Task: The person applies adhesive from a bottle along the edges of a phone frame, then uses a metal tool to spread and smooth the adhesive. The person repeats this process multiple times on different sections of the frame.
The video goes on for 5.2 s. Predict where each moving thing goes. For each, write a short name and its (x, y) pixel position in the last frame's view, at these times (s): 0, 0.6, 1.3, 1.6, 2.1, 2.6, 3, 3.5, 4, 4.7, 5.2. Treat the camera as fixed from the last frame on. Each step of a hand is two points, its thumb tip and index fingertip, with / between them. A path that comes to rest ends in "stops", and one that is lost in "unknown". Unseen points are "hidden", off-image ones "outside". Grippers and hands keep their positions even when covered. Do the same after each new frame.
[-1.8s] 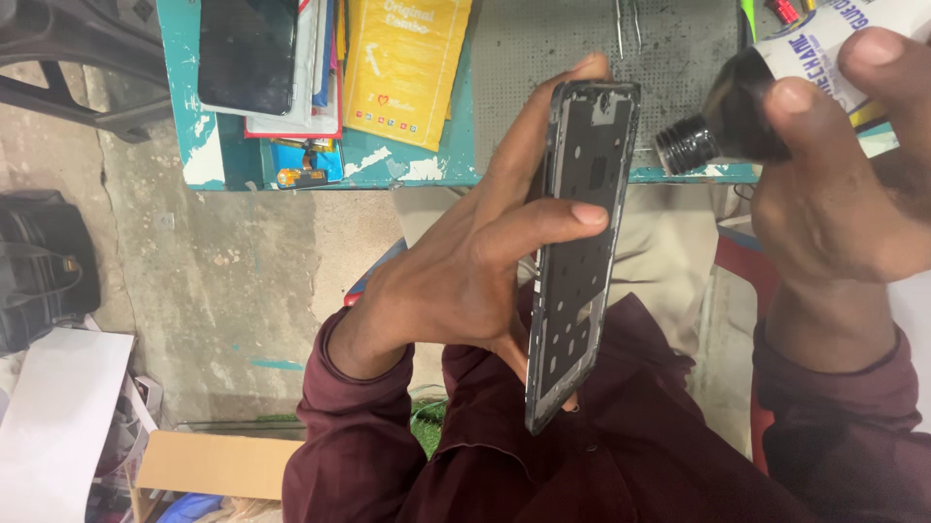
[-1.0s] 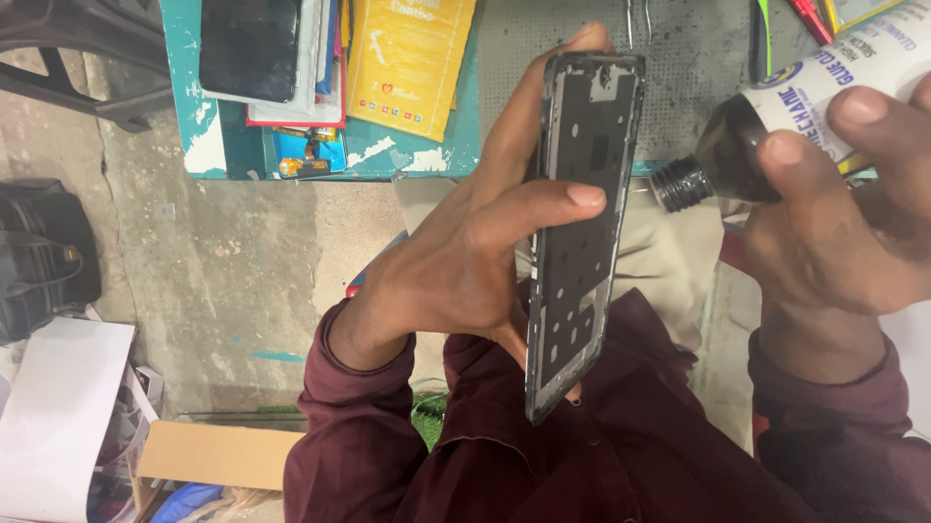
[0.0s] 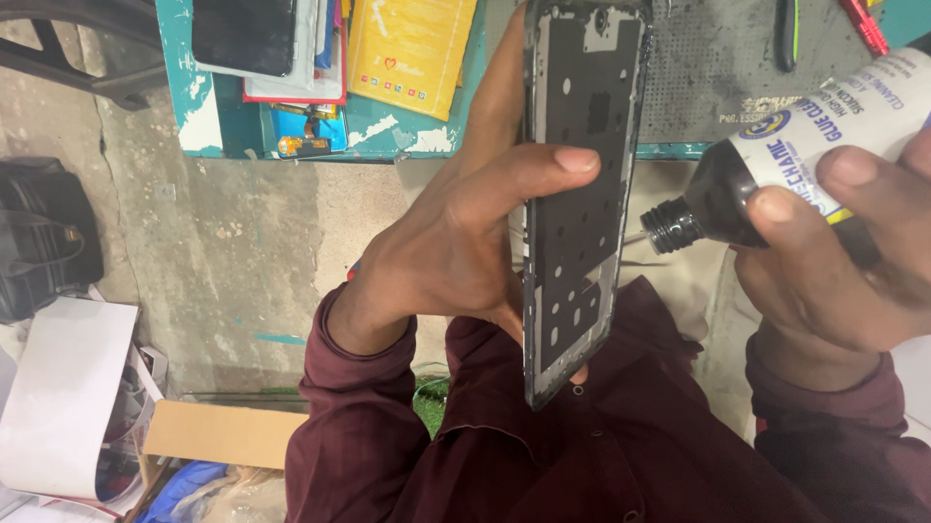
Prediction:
black phone frame: (582, 196) (558, 178) (540, 163) (543, 164) (550, 167) (558, 168) (570, 76) (561, 62) (570, 66) (560, 78) (566, 73)
black bottle with white label: (822, 157) (791, 179) (780, 194) (768, 194) (776, 196) (794, 160) outside outside outside stops
left hand: (560, 375)/(585, 170) (558, 346)/(546, 135) (559, 326)/(524, 101) (557, 327)/(519, 96) (548, 318)/(528, 110) (566, 320)/(547, 96) (585, 219)/(558, 5) (591, 200)/outside (577, 170)/outside (567, 119)/(561, 15) (581, 147)/(570, 22)
right hand: (742, 171)/(756, 183) (733, 223)/(739, 241) (713, 232)/(728, 243) (713, 250)/(716, 252) (719, 247)/(721, 261) (726, 177)/(786, 181) outside outside outside outside outside

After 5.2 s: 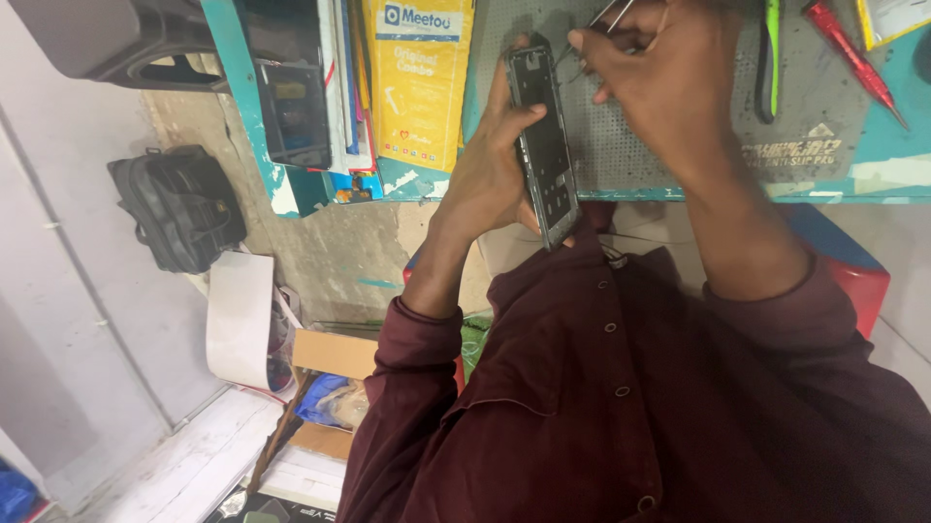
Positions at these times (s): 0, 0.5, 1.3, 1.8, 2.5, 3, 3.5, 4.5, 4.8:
black phone frame: (544, 145) (542, 144) (544, 142) (547, 143) (547, 137) (549, 138) (542, 118) (547, 92) (542, 94)
metal tweezers: (611, 17) (608, 14) (618, 35) (625, 50) (629, 62) (633, 71) (611, 48) (643, 68) (632, 69)
left hand: (567, 199)/(538, 112) (568, 184)/(536, 111) (560, 146)/(544, 100) (562, 148)/(549, 99) (582, 179)/(551, 94) (579, 187)/(548, 103) (587, 225)/(535, 77) (585, 193)/(532, 45) (580, 191)/(532, 48)
right hand: (580, 33)/(589, 33) (584, 31)/(592, 38) (580, 37)/(595, 52) (596, 57)/(616, 37) (580, 53)/(604, 55) (600, 91)/(625, 75) (589, 71)/(606, 75) (604, 88)/(637, 65) (607, 103)/(642, 77)

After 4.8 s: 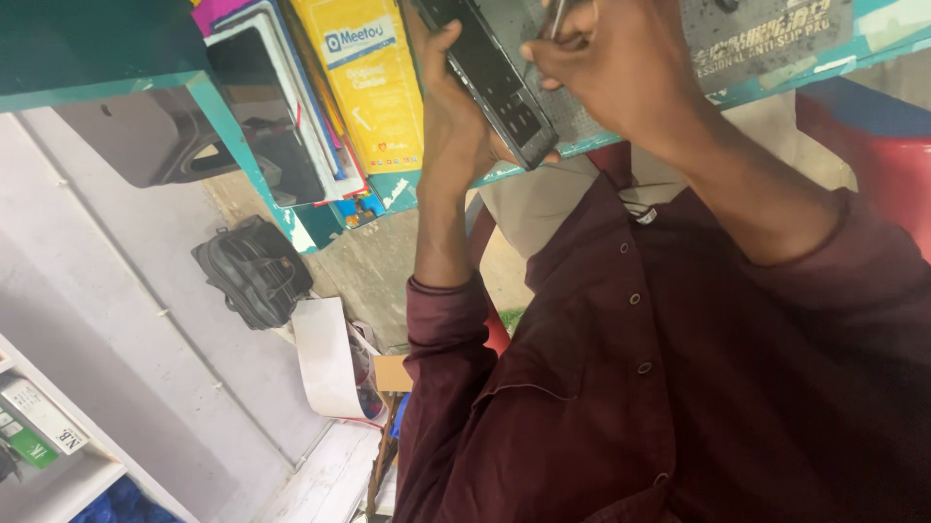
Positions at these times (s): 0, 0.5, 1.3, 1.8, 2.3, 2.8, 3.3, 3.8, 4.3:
black phone frame: (484, 71) (483, 80) (484, 83) (484, 87) (485, 90) (485, 89) (472, 99) (489, 83) (477, 75)
metal tweezers: (556, 17) (593, 49) (649, 89) (568, 67) (539, 65) (540, 74) (507, 79) stops
left hand: (559, 153)/(454, 32) (562, 158)/(440, 34) (552, 154)/(438, 32) (547, 154)/(447, 39) (553, 157)/(450, 36) (549, 164)/(447, 39) (542, 171)/(426, 55) (531, 148)/(444, 36) (543, 159)/(436, 23)
right hand: (537, 60)/(563, 22) (560, 91)/(586, 51) (589, 113)/(597, 90) (548, 85)/(560, 51) (569, 97)/(558, 52) (592, 130)/(589, 103) (605, 100)/(602, 9) (617, 164)/(659, 83) (604, 189)/(607, 131)

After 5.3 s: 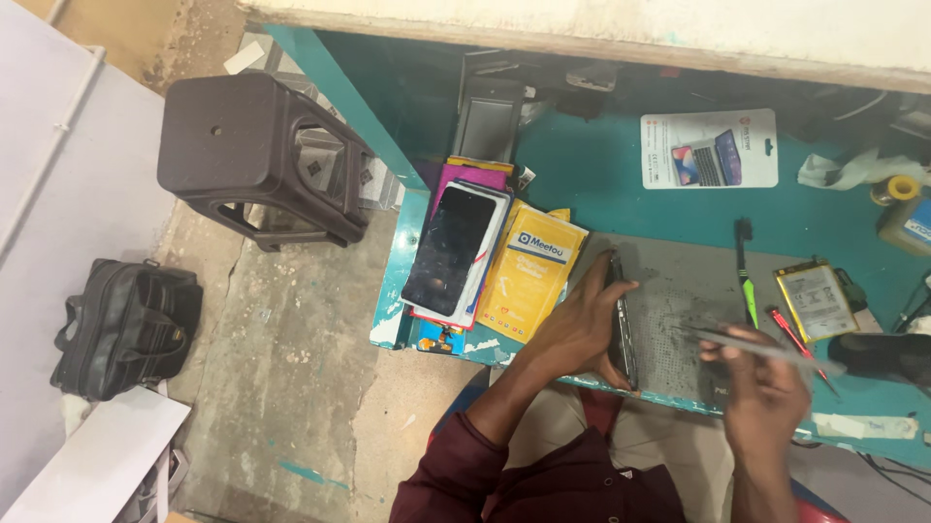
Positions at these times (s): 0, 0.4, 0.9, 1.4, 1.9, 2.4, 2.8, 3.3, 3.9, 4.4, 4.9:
black phone frame: (623, 320) (620, 307) (611, 283) (589, 303) (584, 306) (577, 316) (578, 312) (598, 343) stops
metal tweezers: (756, 349) (705, 352) (698, 335) (654, 394) (639, 391) (626, 356) (625, 315) (663, 391) (642, 374) (628, 354) (640, 368)
left hand: (627, 390)/(630, 280) (619, 373)/(632, 267) (620, 355)/(616, 245) (600, 341)/(590, 266) (594, 367)/(583, 265) (587, 376)/(579, 279) (583, 384)/(579, 279) (599, 384)/(604, 323) (605, 378)/(617, 317) stops
right hand: (726, 342)/(728, 326) (686, 352)/(694, 316) (675, 314)/(684, 292) (640, 378)/(645, 355) (625, 373)/(633, 351) (620, 335)/(622, 314) (621, 298)/(623, 280) (650, 367)/(653, 346) (634, 354)/(642, 335) (620, 338)/(633, 319) (627, 337)/(634, 324)

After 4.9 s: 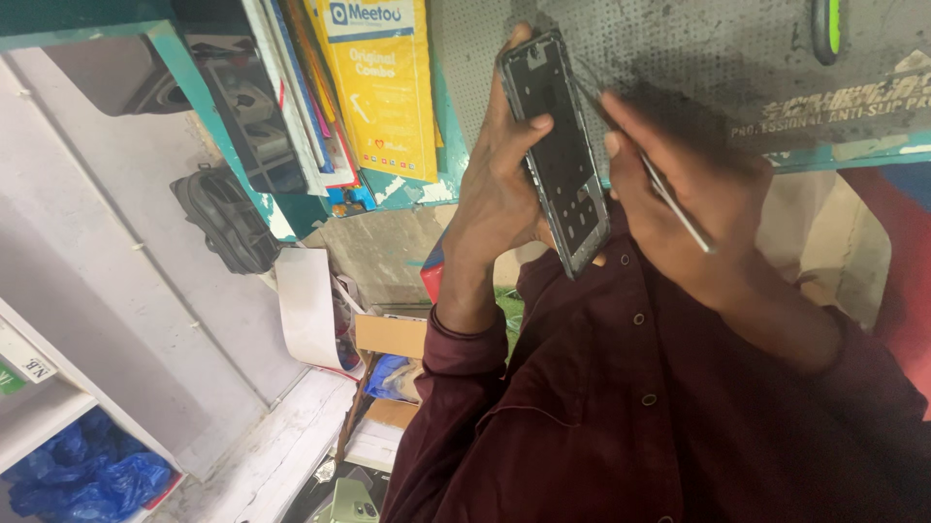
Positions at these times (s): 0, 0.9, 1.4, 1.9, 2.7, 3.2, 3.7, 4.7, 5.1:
metal tweezers: (647, 167) (663, 22) (640, 33) (618, 43) hidden hidden (613, 51) (616, 64) (641, 64)
left hand: (606, 183)/(549, 112) (610, 222)/(551, 125) (608, 247)/(545, 122) (608, 244)/(546, 123) (605, 238)/(543, 128) (600, 198)/(538, 129) (602, 207)/(538, 134) (597, 178)/(549, 127) (607, 193)/(550, 129)
right hand: (601, 124)/(607, 90) (670, 47)/(669, 44) unknown

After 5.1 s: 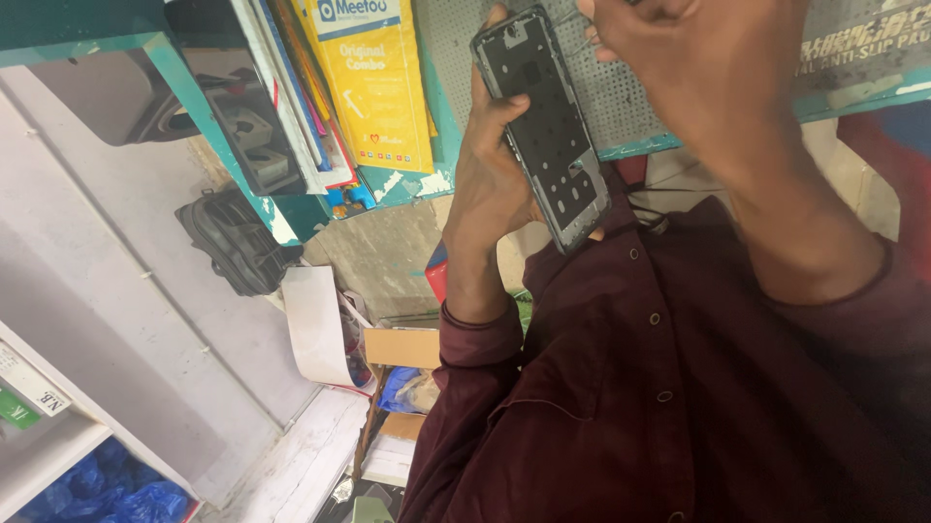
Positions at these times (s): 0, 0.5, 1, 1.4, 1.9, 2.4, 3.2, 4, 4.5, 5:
black phone frame: (540, 126) (537, 123) (538, 126) (540, 124) (532, 124) (534, 121) (529, 118) (528, 119) (492, 92) (511, 76)
metal tweezers: (611, 17) (644, 11) (666, 29) (672, 31) (596, 53) (614, 46) (642, 36) (657, 48) (613, 65) (648, 41)
left hand: (596, 159)/(529, 92) (592, 160)/(530, 92) (591, 154)/(528, 89) (591, 160)/(524, 87) (583, 143)/(519, 92) (569, 135)/(519, 88) (580, 161)/(498, 91) (575, 157)/(493, 93) (577, 186)/(439, 57) (537, 97)/(470, 19)
right hand: (608, 1)/(610, 15) (601, 24)/(614, 34) (611, 45)/(639, 37) (620, 50)/(649, 40) (603, 16)/(611, 8) (603, 24)/(618, 24) (610, 49)/(632, 52) (617, 65)/(652, 27) (618, 30)/(631, 19) (608, 62)/(623, 67)

